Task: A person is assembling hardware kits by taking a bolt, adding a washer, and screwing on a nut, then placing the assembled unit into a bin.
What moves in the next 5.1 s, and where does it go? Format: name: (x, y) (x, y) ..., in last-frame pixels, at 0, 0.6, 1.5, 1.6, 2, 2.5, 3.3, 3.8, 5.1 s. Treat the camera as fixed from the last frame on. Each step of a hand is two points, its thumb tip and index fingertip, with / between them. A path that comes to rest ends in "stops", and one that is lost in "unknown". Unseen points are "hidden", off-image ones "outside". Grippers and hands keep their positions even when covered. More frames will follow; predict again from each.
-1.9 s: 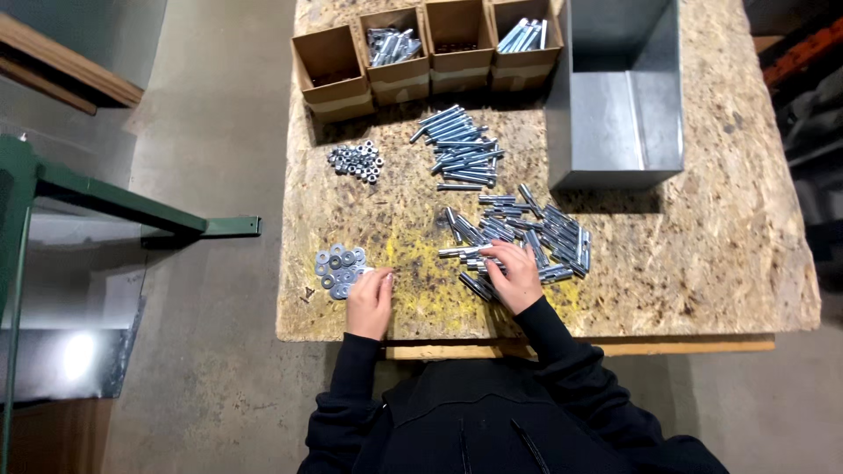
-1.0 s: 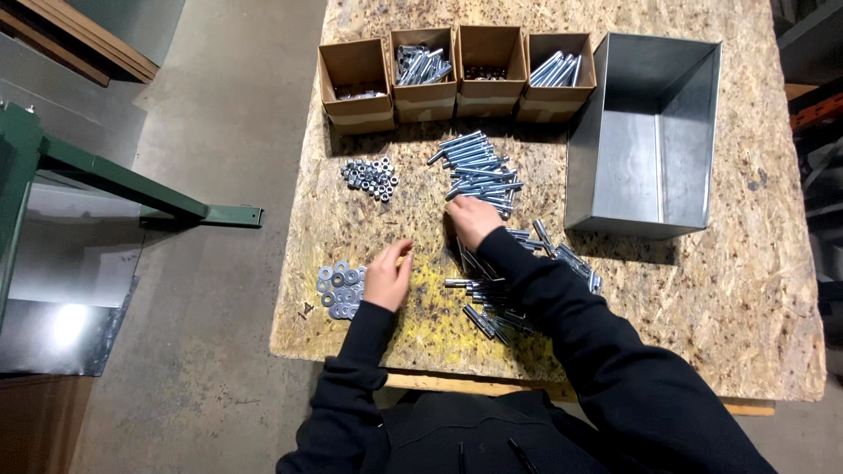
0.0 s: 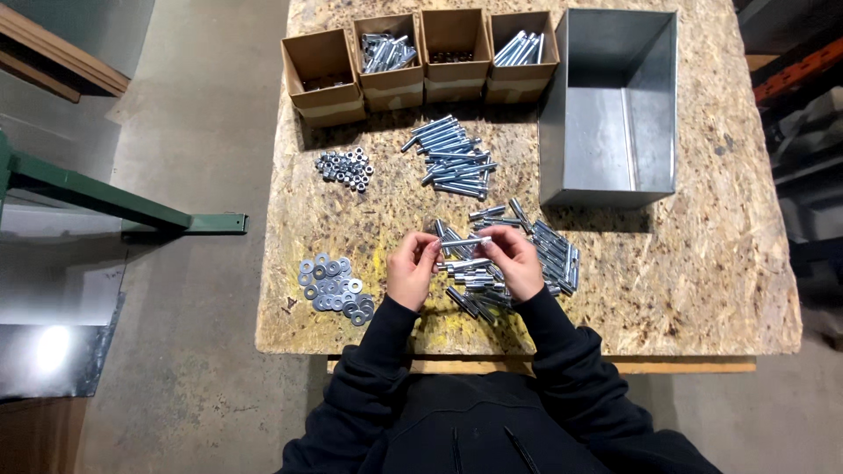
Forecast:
long silver bolt: (462, 242) (531, 263) (491, 270) (487, 271) (484, 274) (483, 274) (478, 261) (468, 263) (526, 250)
metal anchor sleeve: hidden hidden (437, 276) (437, 277) (458, 273) (472, 269) (470, 257) (462, 260) (518, 246)
left hand: (436, 242)/(439, 240) (469, 275)/(461, 262) (428, 288)/(420, 274) (427, 289)/(418, 274) (449, 282)/(444, 266) (475, 275)/(472, 257) (367, 259)/(366, 249) (363, 294)/(353, 282) (409, 273)/(404, 265)
right hand: (485, 242)/(482, 230) (557, 263)/(553, 258) (526, 263)/(521, 258) (522, 261)/(517, 257) (510, 264)/(502, 253) (505, 270)/(497, 249) (501, 256)/(490, 247) (490, 257)/(480, 249) (544, 255)/(539, 245)

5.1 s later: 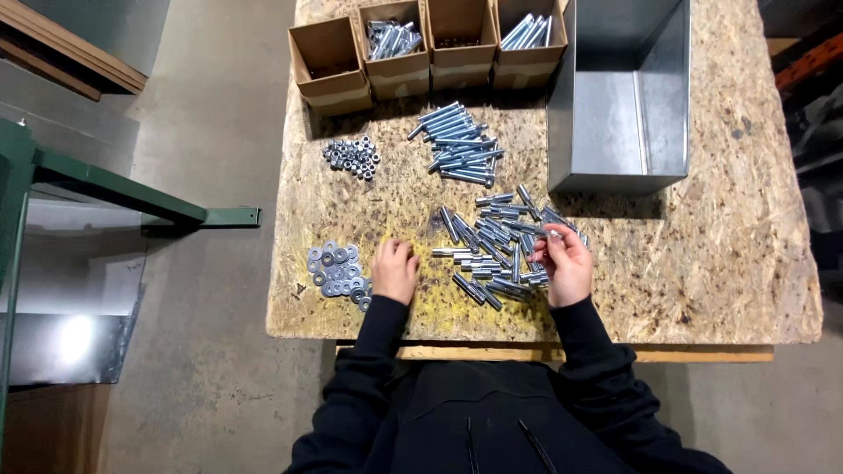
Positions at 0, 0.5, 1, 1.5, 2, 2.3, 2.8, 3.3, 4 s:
long silver bolt: (533, 229) (506, 236) (485, 245) (477, 249) (468, 254) (467, 256) (465, 257) (462, 238) (465, 213)
metal anchor sleeve: (526, 228) (498, 235) (479, 246) (472, 250) (463, 254) (462, 256) (461, 257) (458, 236) (461, 213)
flat metal washer: hidden (392, 278) (393, 278) (396, 264) (429, 258) (433, 257) (445, 258) (447, 234) (448, 210)
left hand: (417, 257)/(411, 249) (370, 269)/(370, 261) (400, 286)/(392, 273) (400, 263)/(397, 259) (423, 258)/(435, 241) (432, 263)/(435, 240) (455, 269)/(444, 244) (377, 205)/(372, 197) (383, 185)/(372, 183)
right hand: (552, 236)/(547, 226) (524, 238)/(518, 229) (506, 244)/(498, 237) (498, 249)/(490, 241) (489, 253)/(479, 244) (489, 255)/(481, 244) (487, 255)/(476, 248) (481, 240)/(471, 232) (487, 216)/(478, 209)

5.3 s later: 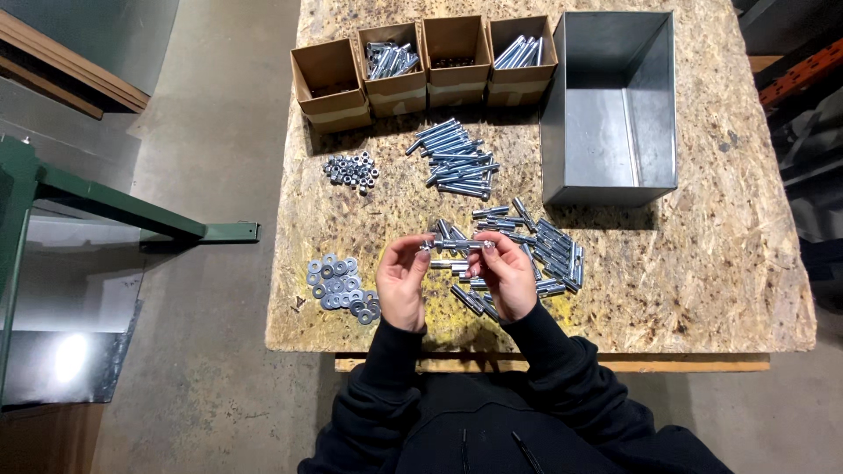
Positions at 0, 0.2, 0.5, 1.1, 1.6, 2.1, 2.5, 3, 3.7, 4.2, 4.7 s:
long silver bolt: (462, 245) (462, 247) (465, 248) (465, 251) (462, 251) (468, 247) (468, 247) (465, 250) (464, 249) (460, 255) (455, 262)
metal anchor sleeve: (458, 245) (458, 247) (461, 249) (462, 250) (458, 253) (464, 247) (465, 247) (461, 250) (460, 249) (456, 255) (451, 263)
left hand: (426, 249)/(419, 236) (433, 251)/(427, 231) (440, 255)/(429, 242) (434, 257)/(427, 249) (419, 256)/(414, 235) (435, 260)/(442, 243) (430, 255)/(436, 239) (427, 250)/(427, 249) (428, 249)/(429, 263) (425, 252)/(428, 268) (423, 251)/(425, 286)
right hand: (487, 244)/(477, 235) (486, 246)/(476, 237) (488, 246)/(478, 238) (488, 246)/(480, 237) (485, 249)/(476, 241) (489, 245)/(481, 237) (489, 246)/(481, 237) (487, 247)/(479, 239) (485, 247)/(476, 238) (479, 254)/(471, 246) (470, 261)/(458, 255)

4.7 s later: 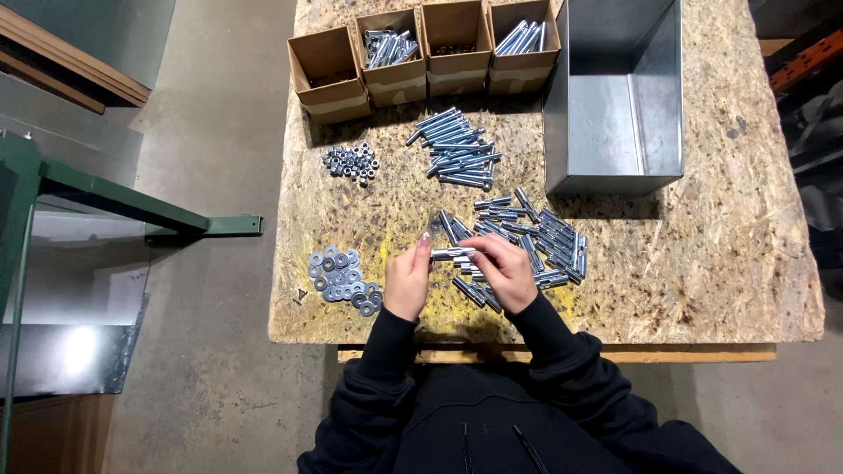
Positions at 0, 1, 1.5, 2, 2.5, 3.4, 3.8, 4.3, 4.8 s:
long silver bolt: (457, 252) (458, 249) (459, 250) (468, 242) (468, 249) (489, 254) (531, 267) (614, 253) (642, 155)
metal anchor sleeve: (453, 253) (454, 249) (456, 250) (466, 242) (466, 250) (487, 253) (529, 267) (613, 253) (640, 154)
flat metal washer: hidden hidden hidden (441, 247) (440, 256) (466, 249) (511, 254) (593, 242) (621, 149)
silver hex nut: hidden hidden hidden (435, 246) (435, 257) (462, 247) (508, 251) (590, 239) (617, 149)
left hand: (425, 241)/(427, 276) (428, 233)/(432, 264) (424, 242)/(433, 267) (432, 247)/(434, 243) (425, 247)/(441, 266) (464, 250)/(458, 251) (503, 255)/(502, 255) (583, 246)/(584, 233) (584, 205)/(585, 205)
right hand: (473, 251)/(460, 245) (471, 248)/(461, 241) (471, 249)/(463, 243) (481, 244)/(480, 230) (480, 248)/(478, 236) (503, 261)/(498, 247) (546, 279)/(542, 262) (627, 267)/(625, 252) (654, 163)/(649, 148)

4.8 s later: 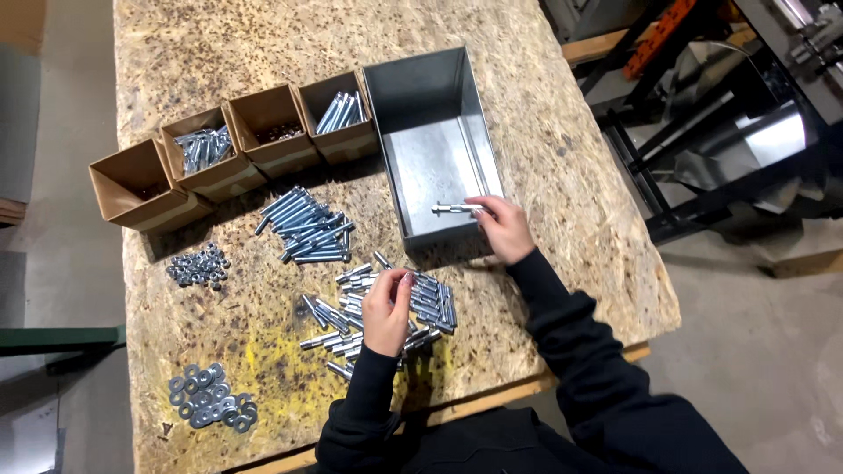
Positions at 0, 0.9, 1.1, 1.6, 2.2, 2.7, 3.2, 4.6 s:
long silver bolt: (460, 208) (433, 172) (429, 172) stops
metal anchor sleeve: (458, 208) (432, 173) (428, 172) stops
flat metal washer: (439, 208) (420, 177) (416, 177) stops
silver hex nut: (435, 209) (416, 178) (414, 177) stops
left hand: (408, 277)/(412, 274) (393, 188)/(397, 189) (394, 185)/(397, 185) (372, 206)/(376, 207) (332, 252)/(338, 252) (288, 324)/(294, 322) (251, 374)/(256, 368) (246, 291)/(245, 279)
right hand: (476, 210)/(467, 199) (445, 166)/(439, 166) (443, 164)/(437, 167) (438, 169)/(446, 159) (462, 180)/(467, 164) (433, 263)/(429, 246) (352, 339)/(346, 331) (329, 235)/(326, 220)

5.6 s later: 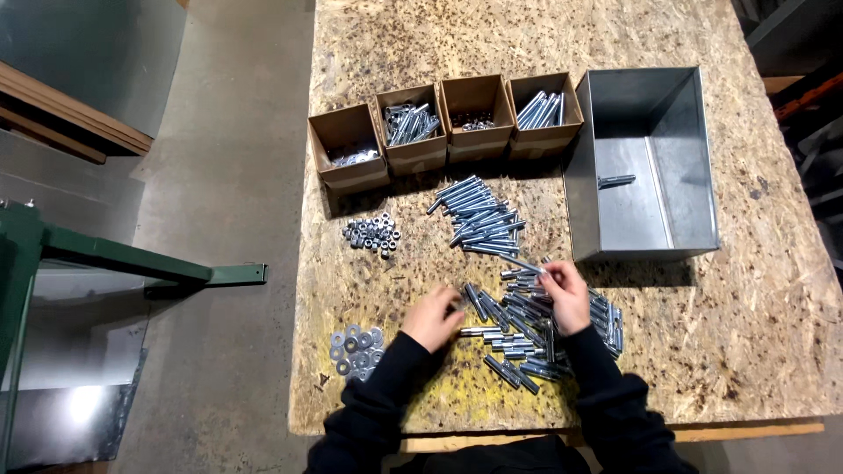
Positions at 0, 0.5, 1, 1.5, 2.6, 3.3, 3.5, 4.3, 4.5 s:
long silver bolt: (526, 265) (532, 319) (510, 350) (489, 360) (499, 327) (485, 334) stops
metal anchor sleeve: hidden (461, 327) (456, 356) (479, 363) (492, 328) (479, 334) stops
flat metal washer: hidden hidden hidden hidden hidden (375, 328) (374, 330) (449, 340) (451, 343)
left hand: (464, 316)/(461, 301) (458, 331)/(452, 320) (429, 352)/(428, 364) (476, 372)/(468, 358) (390, 258)/(385, 244) (376, 335)/(364, 324) (378, 335)/(366, 329) (455, 346)/(444, 347) (469, 354)/(451, 335)
right hand: (541, 274)/(541, 266) (557, 321)/(557, 314) (544, 349)/(540, 342) (510, 359)/(496, 342) (518, 327)/(509, 319) (504, 332)/(494, 325) stops

